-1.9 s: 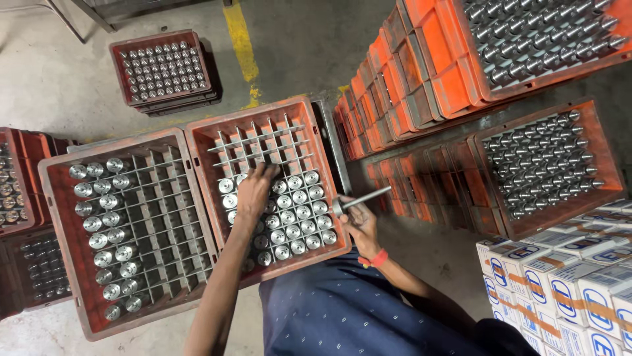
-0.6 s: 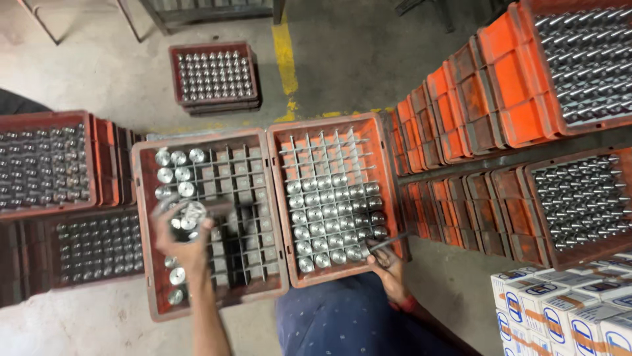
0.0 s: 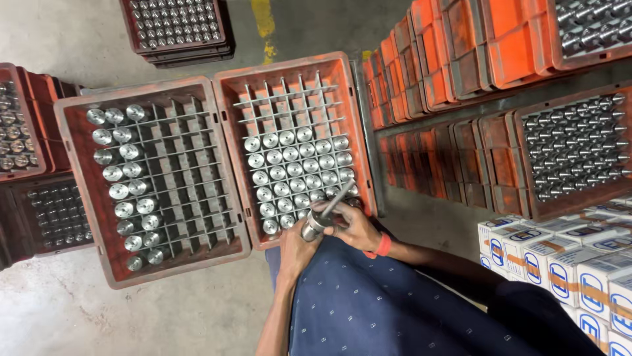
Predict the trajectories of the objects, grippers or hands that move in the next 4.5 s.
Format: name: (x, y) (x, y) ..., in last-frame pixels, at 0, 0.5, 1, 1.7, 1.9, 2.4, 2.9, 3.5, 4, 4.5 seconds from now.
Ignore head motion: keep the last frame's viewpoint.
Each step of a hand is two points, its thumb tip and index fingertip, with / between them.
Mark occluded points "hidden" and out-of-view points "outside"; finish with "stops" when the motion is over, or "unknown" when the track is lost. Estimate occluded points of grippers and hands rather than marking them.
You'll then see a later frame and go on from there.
metal pin gauge with long handle: (333, 204) (395, 161) (395, 190) (374, 218) (350, 200) (347, 206) (372, 189) (372, 185) (404, 169) (378, 194)
machined steel cylinder: (312, 227) (314, 151) (320, 129) stops
machined steel cylinder: (135, 113) (135, 113) (135, 113) (143, 156) (244, 182) (325, 226) (350, 209) (352, 207) (334, 130) (335, 125)
left hand: (322, 233)/(314, 222) (314, 161)/(302, 141) (216, 143)/(203, 129) (163, 153)/(136, 148) (268, 181)/(264, 186) (333, 231)/(325, 216) (353, 218)/(344, 205) (358, 219)/(347, 203) (329, 142)/(330, 126) (186, 238)/(167, 232)
right hand: (324, 231)/(316, 208) (375, 175)/(379, 156) (380, 203)/(380, 188) (358, 224)/(362, 210) (332, 216)/(334, 197) (337, 231)/(331, 209) (364, 214)/(356, 192) (364, 213)/(356, 190) (388, 179)/(392, 160) (375, 205)/(372, 204)

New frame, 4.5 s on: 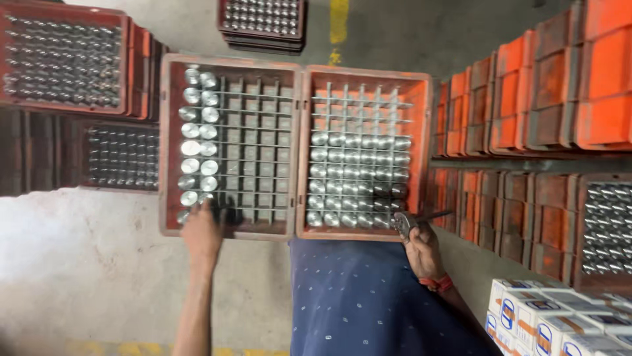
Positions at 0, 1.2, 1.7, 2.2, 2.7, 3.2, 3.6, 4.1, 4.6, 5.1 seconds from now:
metal pin gauge with long handle: (419, 220) (383, 222) (402, 225) (466, 197) (421, 201) (391, 193) (359, 191) (374, 202) (391, 211) (395, 215)
machined steel cylinder: hidden (347, 241) (380, 241) (352, 165) (319, 121) stops
machined steel cylinder: (184, 217) (184, 217) (184, 217) (184, 217) (184, 217) (181, 219) (178, 220) (175, 222) (364, 227) (377, 228)
left hand: (227, 210)/(211, 199) (352, 243)/(342, 235) (381, 251)/(376, 231) (348, 177)/(337, 161) (302, 159)/(301, 145) (191, 211)/(171, 205) (205, 205)/(177, 205) (196, 220)/(180, 209) (366, 237)/(356, 224) (373, 240)/(365, 225)
right hand: (412, 230)/(410, 228) (369, 249)/(370, 226) (387, 250)/(388, 232) (448, 203)/(453, 190) (404, 211)/(404, 199) (377, 209)/(379, 198) (344, 208)/(342, 197) (359, 215)/(359, 201) (379, 231)/(377, 213) (384, 232)/(386, 215)

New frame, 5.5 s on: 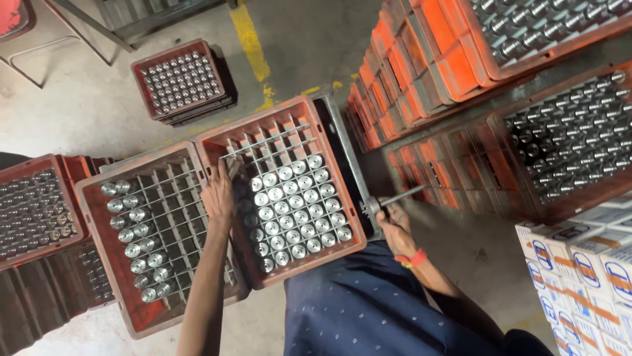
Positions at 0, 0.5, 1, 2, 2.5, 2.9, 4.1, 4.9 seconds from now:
metal pin gauge with long handle: (390, 200) (371, 222) (336, 213) (357, 224) (354, 227) (396, 188) (334, 216) (329, 233)
machined steel cylinder: (149, 295) (149, 295) (149, 295) (323, 251) (336, 252) (240, 177) (224, 145) (224, 145)
machined steel cylinder: (163, 290) (163, 290) (163, 290) (163, 290) (163, 290) (163, 290) (165, 292) (310, 257)
left hand: (230, 183)/(222, 161) (232, 239)/(224, 226) (176, 281)/(152, 277) (335, 255)/(328, 246) (344, 263)/(339, 249) (254, 175)/(229, 167) (187, 291)/(165, 292) (323, 257)/(313, 247)
right hand: (376, 213)/(375, 201) (362, 237)/(360, 222) (331, 236)/(327, 221) (348, 250)/(345, 230) (350, 255)/(345, 237) (378, 204)/(381, 189) (329, 238)/(325, 223) (322, 259)/(319, 241)

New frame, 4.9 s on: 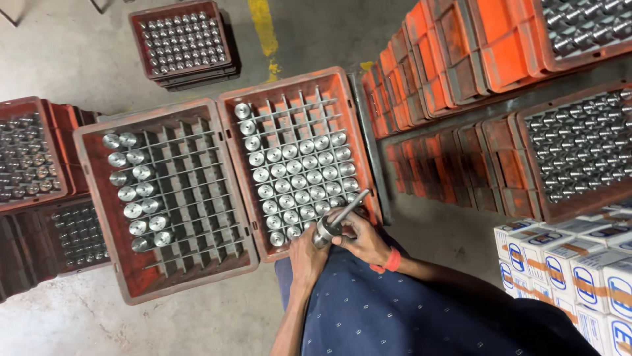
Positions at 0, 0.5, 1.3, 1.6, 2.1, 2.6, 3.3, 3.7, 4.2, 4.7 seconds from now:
metal pin gauge with long handle: (341, 215) (376, 189) (377, 202) (358, 198) (338, 206) (334, 212) (394, 179) (378, 199) (347, 194) (322, 207)
machined steel cylinder: (322, 236) (334, 219) (269, 138) stops
machined steel cylinder: (162, 238) (162, 238) (162, 238) (162, 238) (158, 266) (312, 235) (261, 131) (264, 122) stops
machined steel cylinder: (140, 244) (140, 244) (140, 244) (140, 244) (140, 244) (140, 244) (140, 244) (140, 244) (140, 244) (247, 222)
left hand: (329, 239)/(319, 228) (343, 227)/(330, 215) (217, 225)/(208, 211) (180, 236)/(157, 230) (174, 255)/(151, 251) (318, 239)/(308, 229) (256, 147)/(251, 123) (234, 190)/(225, 173) (162, 239)/(137, 238) (269, 222)/(265, 219)
right hand: (331, 240)/(329, 221) (367, 208)/(366, 190) (364, 214)/(361, 204) (344, 215)/(343, 206) (325, 227)/(323, 213) (323, 237)/(321, 218) (374, 192)/(378, 179) (360, 212)/(362, 198) (331, 214)/(333, 203) (311, 229)/(309, 210)

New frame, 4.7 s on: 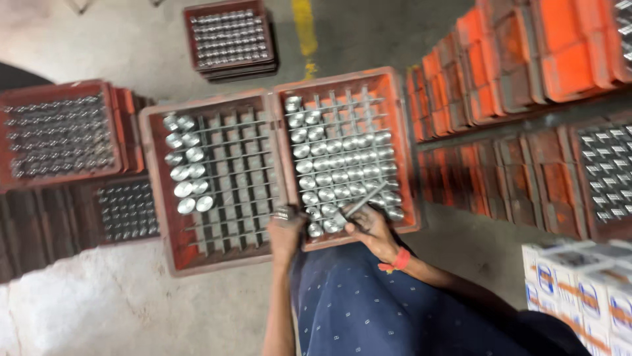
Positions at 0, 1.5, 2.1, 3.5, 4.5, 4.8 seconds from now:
metal pin gauge with long handle: (357, 206) (429, 187) (403, 204) (396, 214) (419, 212) (396, 206)
machined steel cylinder: (283, 214) (306, 116) (309, 103) stops
machined steel cylinder: (204, 203) (204, 203) (204, 203) (374, 231) (332, 132) (332, 132)
left hand: (304, 215)/(299, 212) (300, 127)/(291, 101) (227, 204)/(195, 197) (375, 240)/(373, 224) (277, 188)/(266, 172) (201, 207)/(172, 200)
right hand: (346, 226)/(344, 207) (411, 196)/(414, 183) (389, 215)/(386, 205) (386, 237)/(385, 219) (397, 226)/(399, 211) (381, 224)/(386, 218)

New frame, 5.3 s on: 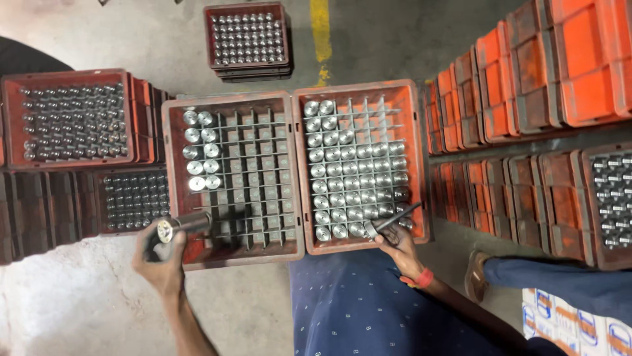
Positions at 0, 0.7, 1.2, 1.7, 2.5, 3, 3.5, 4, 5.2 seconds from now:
metal pin gauge with long handle: (390, 221) (409, 227) (439, 231) (454, 234) (480, 208) (428, 223) (387, 216) (370, 213) (433, 190)
machined steel cylinder: (182, 226) (373, 246) (394, 242) (417, 249) (344, 153) (361, 136) (361, 136) (361, 136) hidden
machined steel cylinder: (212, 182) (212, 182) (212, 182) (212, 182) (212, 182) (212, 182) (221, 182) (280, 209) (382, 204)
left hand: (186, 228)/(169, 216) (376, 259)/(375, 241) (386, 257)/(386, 238) (407, 266)/(404, 251) (329, 170)/(322, 153) (315, 170)/(310, 161) (231, 186)/(214, 176) (302, 204)/(292, 208) (371, 210)/(362, 204)
right hand: (375, 238)/(375, 221) (399, 251)/(394, 232) (427, 253)/(421, 233) (449, 255)/(439, 237) (461, 221)/(462, 206) (409, 238)/(412, 220) (374, 232)/(376, 220) (355, 235)/(355, 215) (417, 201)/(419, 189)

